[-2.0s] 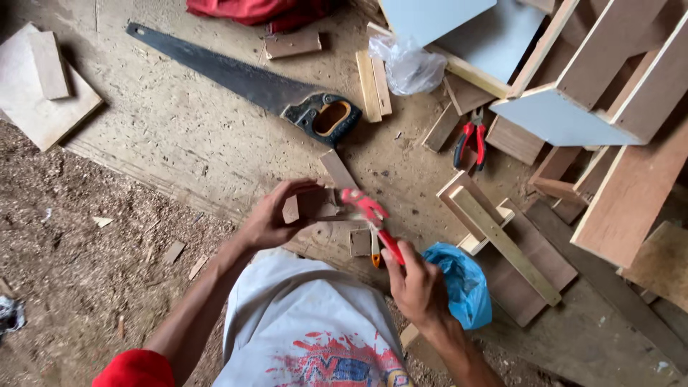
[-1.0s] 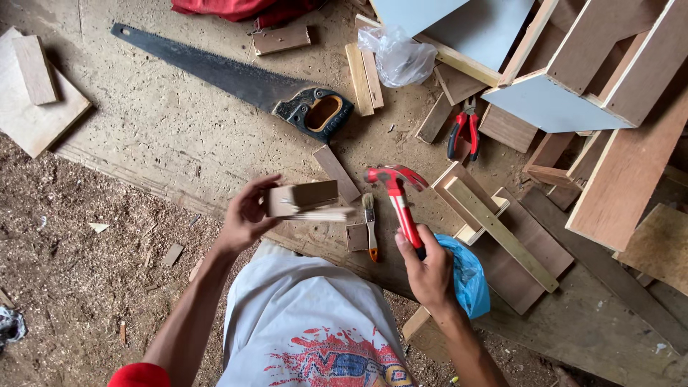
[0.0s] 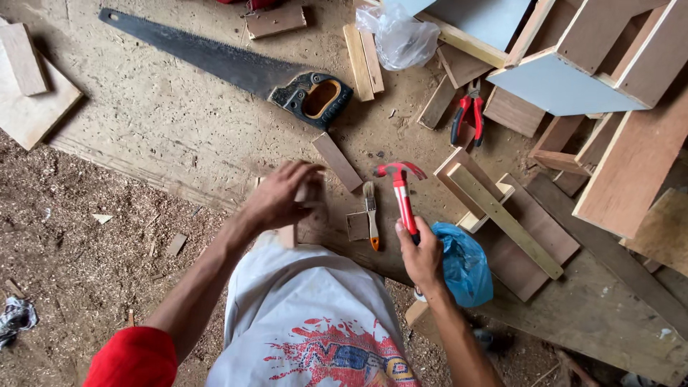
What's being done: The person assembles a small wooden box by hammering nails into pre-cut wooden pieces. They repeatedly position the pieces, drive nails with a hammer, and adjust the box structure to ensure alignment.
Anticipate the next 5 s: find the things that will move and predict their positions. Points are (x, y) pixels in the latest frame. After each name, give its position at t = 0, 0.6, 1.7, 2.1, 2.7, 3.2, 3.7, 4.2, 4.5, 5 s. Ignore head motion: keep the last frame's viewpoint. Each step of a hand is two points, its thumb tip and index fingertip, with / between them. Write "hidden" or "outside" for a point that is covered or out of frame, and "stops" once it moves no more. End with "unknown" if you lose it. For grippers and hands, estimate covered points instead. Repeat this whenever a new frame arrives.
small wooden box: (298, 204) (305, 192) (307, 195) (306, 195) (310, 202) stops
small square plywood piece: (358, 226) (358, 226) (333, 194) (322, 180) (317, 183) (314, 188) (312, 190) stops
left hand: (312, 212)/(321, 170) (314, 204)/(303, 162) (321, 206)/(305, 163) (317, 211)/(306, 164) (320, 211)/(308, 164) (319, 212)/(309, 162) (313, 204)/(311, 164) (302, 180)/(310, 168) (305, 185)/(309, 168) (300, 187)/(308, 171)
right hand: (399, 225)/(400, 225) (386, 220)/(409, 202) (348, 203)/(325, 177) (314, 212)/(325, 154) (328, 180)/(313, 176) (321, 187)/(328, 179) (322, 191)/(326, 195) (320, 193)/(323, 196) (317, 195)/(323, 184) (317, 198)/(323, 193)

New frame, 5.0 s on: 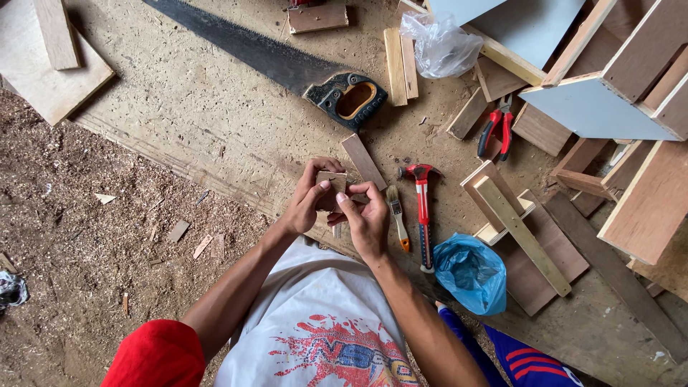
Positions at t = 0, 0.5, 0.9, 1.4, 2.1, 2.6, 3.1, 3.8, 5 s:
small square plywood piece: (331, 189) (334, 186) (332, 185) (336, 189) (343, 197) (341, 194) (341, 192) (339, 194) (338, 189)
left hand: (326, 183)/(334, 169) (331, 180)/(337, 168) (333, 183)/(336, 165) (335, 183)/(340, 170) (343, 193)/(350, 177) (340, 186)/(346, 170) (338, 179)/(346, 173) (337, 190)/(344, 177) (341, 198)/(340, 170)
right hand: (341, 197)/(346, 192) (345, 193)/(345, 191) (344, 193)/(347, 190) (349, 194)/(351, 193) (355, 227)/(377, 192) (338, 219)/(362, 171) (341, 217)/(361, 169) (337, 223)/(358, 174) (337, 220)/(356, 168)

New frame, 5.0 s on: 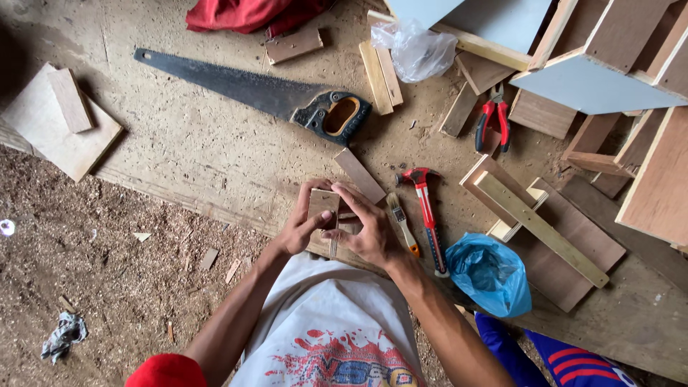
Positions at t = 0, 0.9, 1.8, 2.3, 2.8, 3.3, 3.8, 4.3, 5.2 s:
red claw hammer: (427, 214) (400, 221) (388, 221) (362, 248) (367, 247) (382, 240) (381, 236) (331, 184) (333, 182)
left hand: (329, 216)/(327, 187) (328, 212)/(322, 182) (325, 210)/(329, 189) (298, 206)/(327, 192) (304, 200)/(333, 195) (302, 204)/(331, 194) (302, 202)/(331, 193) (301, 192)/(325, 178) (321, 234)/(328, 214)
right hand: (323, 240)/(338, 185) (396, 248)/(403, 237) (396, 255)/(404, 246) (388, 273)/(391, 263) (391, 269)/(393, 255) (398, 266)/(401, 257) (396, 260)/(401, 251) (321, 232)/(334, 191) (323, 236)/(341, 206)

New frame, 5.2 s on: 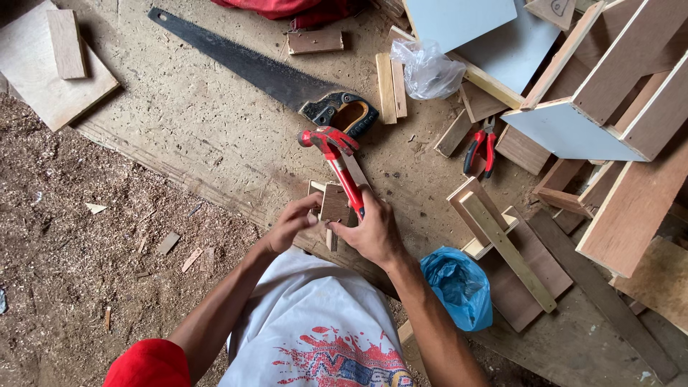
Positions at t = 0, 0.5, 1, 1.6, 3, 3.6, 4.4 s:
red claw hammer: (343, 175) (384, 212) (380, 242) (358, 177) (390, 190) (392, 195) (356, 217)
small wooden box: (332, 210) (333, 210) (334, 210) (334, 209) (340, 206) (344, 208) (323, 183)
small square plywood piece: (334, 202) (336, 204) (334, 203) (334, 201) (361, 205) (355, 211) (310, 190)
left hand: (324, 223)/(332, 206) (328, 206)/(338, 198) (327, 201)/(333, 197) (327, 204)/(317, 185) (355, 221)/(354, 190) (340, 226)/(345, 192) (320, 204)/(300, 163)
right hand: (328, 224)/(350, 198) (383, 236)/(392, 236) (388, 266)/(398, 263) (333, 226)/(360, 202) (354, 224)/(377, 208) (364, 227)/(382, 217) (370, 243)/(381, 238)

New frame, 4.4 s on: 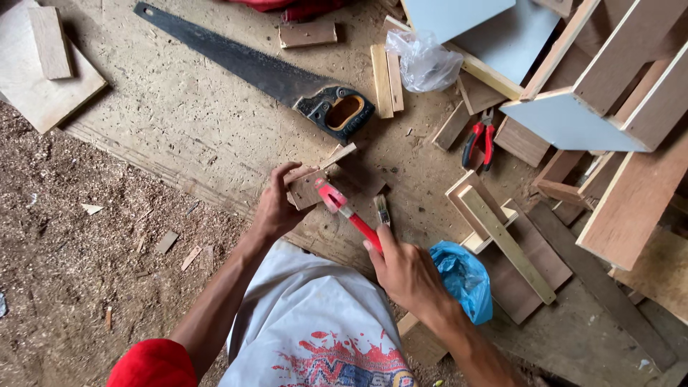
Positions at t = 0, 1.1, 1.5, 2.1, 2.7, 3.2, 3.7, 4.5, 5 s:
red claw hammer: (354, 218) (326, 226) (288, 249) (282, 271) (328, 242) (426, 238) (442, 217) (426, 213) (424, 198)
small wooden box: (319, 183) (319, 185) (319, 185) (317, 190) (308, 184) (335, 188) (348, 205) (336, 207) (334, 212)
small square plywood piece: (306, 190) (305, 195) (313, 191) (312, 196) (300, 186) (284, 163) (298, 189) (297, 201) hidden
left hand: (317, 203)/(295, 162) (319, 211)/(299, 176) (316, 211)/(311, 177) (311, 210)/(309, 175) (314, 202)/(296, 168) (309, 175)/(287, 147) (299, 194)/(298, 171) (322, 210)/(306, 192) (307, 212)/(311, 189)
right hand: (368, 245)/(379, 239) (346, 244)/(358, 234) (338, 257)/(352, 256) (335, 262)/(346, 255) (361, 256)/(370, 251) (403, 246)/(411, 247) (385, 235)/(409, 227) (409, 212)/(411, 221) (376, 197)/(383, 177)

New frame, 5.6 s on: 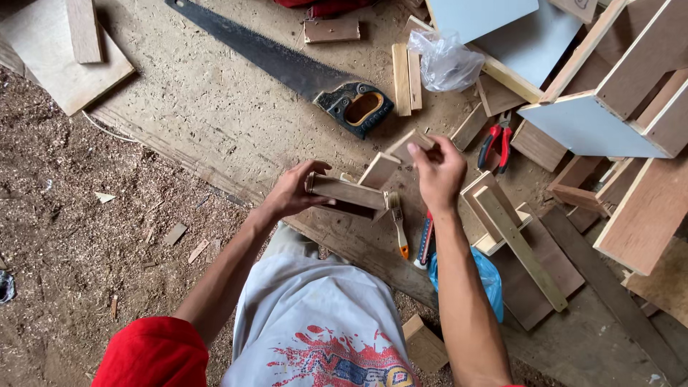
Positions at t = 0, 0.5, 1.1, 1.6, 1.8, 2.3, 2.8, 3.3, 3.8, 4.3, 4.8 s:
red claw hammer: (427, 231) (427, 231) (427, 231) (427, 231) (427, 231) (427, 231) (441, 183) (436, 197) (441, 198) (448, 202) (454, 201)
small wooden box: (347, 197) (351, 201) (351, 197) (350, 199) (350, 202) (345, 203) (345, 197) (343, 191) (325, 189) (320, 181) (339, 177)
rectangular plywood slat: (409, 147) (341, 164) (344, 160) (344, 160) (344, 160) (333, 164) (331, 159) (322, 154) (314, 205) (320, 198) (325, 193)
left hand: (330, 202)/(328, 169) (329, 198)/(328, 161) (340, 187)/(334, 159) (338, 184)/(335, 164) (334, 182)/(335, 163) (332, 188)/(326, 177) (330, 190)/(321, 177) (329, 190)/(312, 167) (312, 216)/(312, 194) (302, 208)/(296, 166) (311, 196)/(326, 184)
right hand: (414, 148)/(419, 142) (344, 151)/(341, 144) (377, 135)/(384, 127) (377, 173)/(385, 167) (376, 176)/(383, 169) (373, 175)/(381, 170) (405, 216)/(423, 208) (407, 229)/(427, 224) stops

